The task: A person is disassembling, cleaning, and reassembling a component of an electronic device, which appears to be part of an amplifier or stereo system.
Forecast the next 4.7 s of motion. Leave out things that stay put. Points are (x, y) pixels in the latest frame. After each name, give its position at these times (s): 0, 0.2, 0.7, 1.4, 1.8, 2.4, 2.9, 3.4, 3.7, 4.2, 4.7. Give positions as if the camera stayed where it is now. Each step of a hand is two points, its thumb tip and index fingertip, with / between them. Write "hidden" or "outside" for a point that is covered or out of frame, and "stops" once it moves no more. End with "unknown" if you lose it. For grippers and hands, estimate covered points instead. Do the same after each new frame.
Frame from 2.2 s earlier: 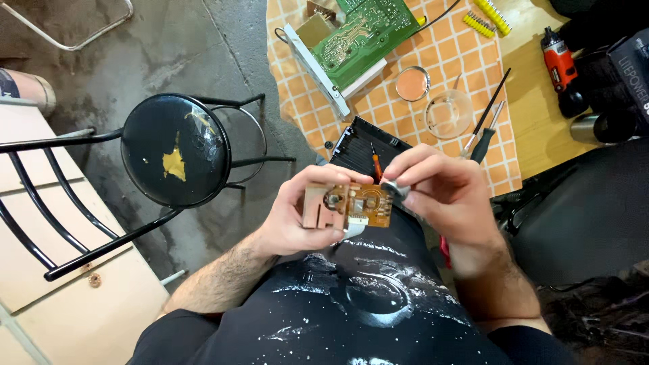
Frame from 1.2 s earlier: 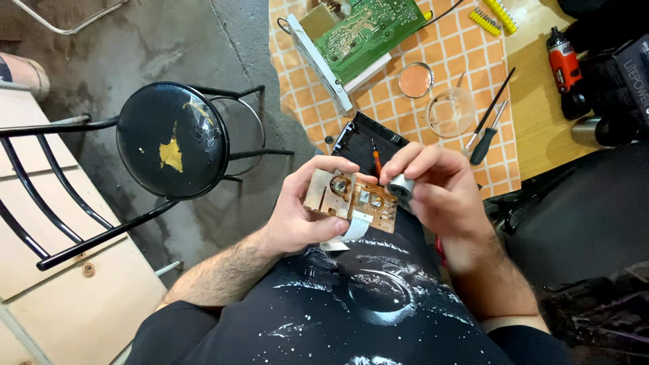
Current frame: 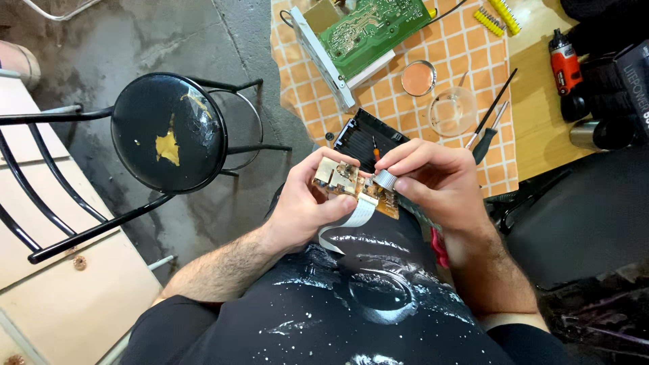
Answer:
round silver knob: (385, 179) (383, 179) (386, 176) (385, 176) (384, 174) (385, 172) (385, 173) (385, 174) (385, 171) (387, 172) (388, 195)
left hand: (361, 202)/(359, 162) (360, 200)/(360, 163) (355, 193)/(356, 162) (354, 188)/(356, 164) (352, 184)/(357, 165) (356, 180)/(360, 162) (353, 180)/(358, 164) (355, 182)/(360, 166) (356, 183)/(358, 165) (360, 187)/(360, 163) (361, 224)/(362, 171)
right hand: (389, 184)/(389, 175) (387, 183)/(388, 175) (391, 177)/(389, 170) (389, 178)/(388, 171) (391, 175)/(389, 168) (390, 175)/(390, 168) (389, 177)/(390, 170) (393, 211)/(390, 171) (369, 187)/(387, 164) (370, 181)/(391, 166) (406, 233)/(397, 199)

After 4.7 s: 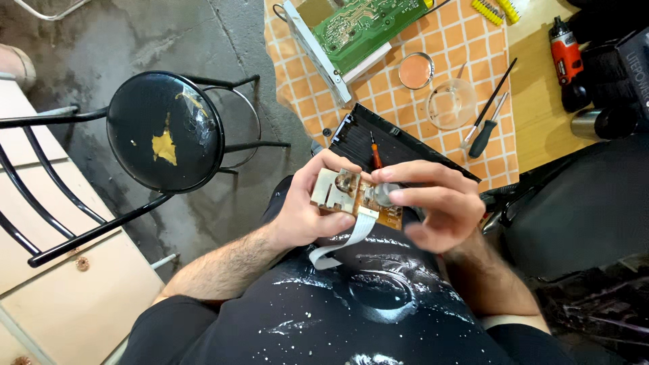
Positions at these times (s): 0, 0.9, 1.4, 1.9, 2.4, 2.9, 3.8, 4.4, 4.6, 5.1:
small brown circuit board with white ribbon cable: (357, 198) (357, 194) (358, 188) (355, 181) (348, 185) (360, 201) (357, 205) (365, 169) (361, 170) (357, 174)
round silver knob: (385, 194) (385, 187) (383, 180) (378, 173) (375, 186) (381, 193) (376, 199) (392, 178) (389, 181) (386, 180)
left hand: (359, 223)/(360, 169) (361, 221)/(361, 165) (360, 204)/(361, 166) (350, 188)/(352, 171) (339, 185)/(351, 147) (359, 224)/(366, 177) (369, 218)/(369, 184) (342, 201)/(357, 138) (349, 191)/(365, 137) (347, 198)/(359, 142)
right hand: (404, 232)/(394, 198) (387, 195)/(393, 191) (385, 180)/(391, 177) (380, 165)/(385, 170) (378, 198)/(372, 177) (374, 210)/(381, 181) (370, 213)/(375, 181) (373, 202)/(396, 175) (372, 205)/(398, 178) (391, 192)/(389, 158)

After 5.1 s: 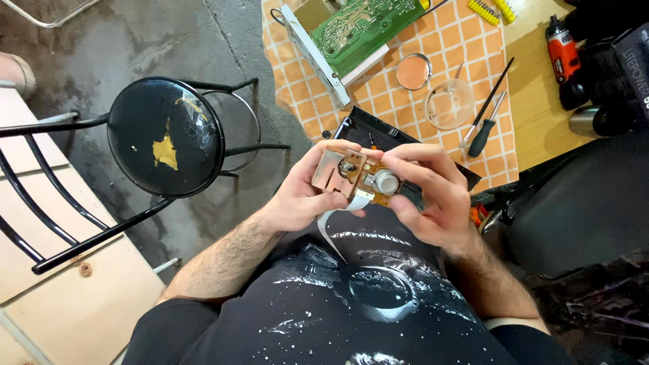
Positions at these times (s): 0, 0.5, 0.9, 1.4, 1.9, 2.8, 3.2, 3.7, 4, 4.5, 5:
small brown circuit board with white ribbon cable: (358, 176) (363, 181) (362, 181) (365, 182) (361, 180) (361, 174) (360, 173) (358, 171) (357, 164) (380, 153) (390, 148)
round silver knob: (386, 182) (391, 189) (391, 186) (393, 187) (388, 184) (389, 179) (389, 176) (387, 175) (379, 174) (388, 172) (371, 159)
left hand: (349, 200)/(359, 145) (354, 206)/(366, 153) (354, 206)/(364, 153) (357, 207)/(366, 154) (354, 203)/(361, 150) (353, 199)/(361, 144) (354, 198)/(361, 142) (350, 194)/(360, 140) (340, 169)/(364, 132) (327, 96)/(371, 114) (372, 173)/(360, 127)
right hand: (392, 194)/(389, 160) (378, 199)/(398, 172) (373, 196)/(400, 174) (374, 200)/(404, 174) (391, 191)/(390, 174) (381, 189)/(402, 166) (380, 193)/(403, 169) (388, 180)/(393, 164) (401, 165)/(386, 154) (389, 168)/(388, 127) (377, 160)/(409, 132)

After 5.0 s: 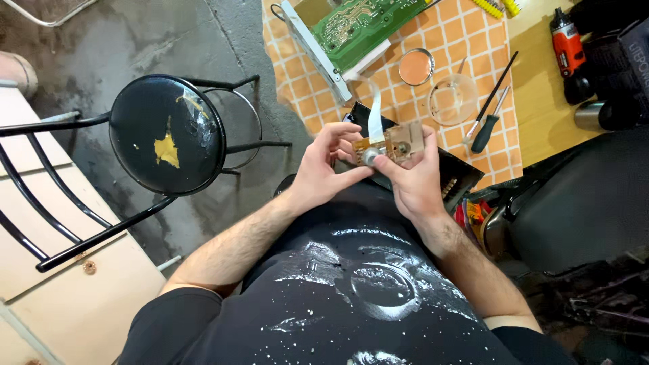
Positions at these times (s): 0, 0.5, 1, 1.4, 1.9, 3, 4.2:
small brown circuit board with white ribbon cable: (389, 146) (383, 165) (422, 157) (434, 160) (436, 155) (441, 163) (459, 198)
round silver knob: (370, 157) (367, 164) (413, 150) (427, 151) (430, 146) (434, 155) (462, 195)
black plastic housing with gray front panel: (446, 172) (446, 172) (400, 160) (403, 160) (404, 158) (410, 156) (417, 181)
small orange screwdriver: (379, 148) (379, 148) (379, 148) (379, 148) (384, 139) (401, 101) (401, 101)
left hand: (371, 171)/(358, 125) (382, 179)/(377, 150) (351, 145)/(342, 123) (348, 139)/(347, 120) (382, 160)/(383, 159) (370, 121)/(360, 110) (400, 196)/(419, 120)
right hand: (376, 157)/(408, 129) (386, 158)/(397, 149) (427, 147)/(428, 152) (445, 149)/(446, 156) (449, 149)/(449, 154) (450, 156)/(449, 157) (482, 192)/(466, 167)

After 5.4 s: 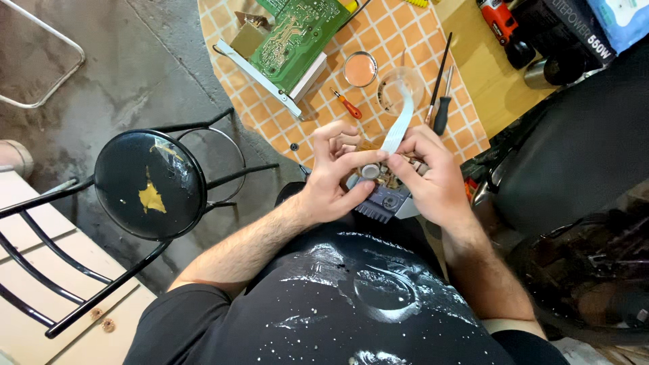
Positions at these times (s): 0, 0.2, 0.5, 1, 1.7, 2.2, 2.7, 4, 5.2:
small brown circuit board with white ribbon cable: (389, 170) (387, 166) (389, 163) (388, 158) (389, 156) (385, 163) (380, 163) (375, 163) (383, 171)
round silver knob: (370, 171) (368, 168) (369, 162) (368, 157) (370, 155) (365, 164) (359, 162) (354, 163) (368, 172)
black plastic housing with gray front panel: (383, 197) (382, 194) (384, 191) (384, 185) (380, 183) (377, 186) (375, 187) (370, 187) (373, 193)
left hand: (371, 180)/(380, 150) (375, 176)/(377, 150) (378, 182)/(382, 147) (377, 168)/(374, 142) (372, 176)/(357, 121) (363, 170)/(365, 146) (370, 177)/(351, 149) (365, 177)/(352, 142) (354, 187)/(352, 143)
right hand: (387, 155)/(396, 159) (386, 154)/(394, 157) (386, 149)/(396, 153) (386, 144)/(395, 150) (386, 142)/(396, 145) (383, 142)/(395, 152) (377, 144)/(390, 152) (373, 143)/(386, 151) (385, 147)/(398, 161)

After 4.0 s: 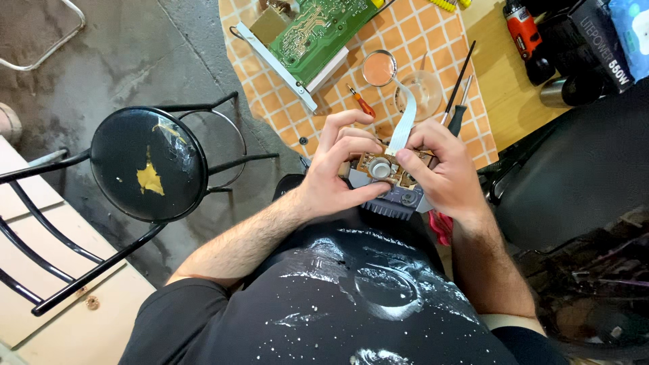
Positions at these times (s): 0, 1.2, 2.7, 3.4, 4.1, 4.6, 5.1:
small brown circuit board with white ribbon cable: (396, 169) (403, 178) (408, 170) (411, 158) stops
round silver knob: (380, 169) (388, 177) (393, 169) (394, 159) stops
left hand: (389, 184)/(381, 148) (376, 193)/(381, 149) (375, 173)/(389, 143) (370, 157)/(386, 127) (392, 167)/(400, 141) (390, 161)/(396, 143) (390, 162)/(402, 141)
right hand: (397, 149)/(409, 158) (408, 154)/(419, 169) (401, 185)/(424, 145) (405, 176)/(430, 134) stops

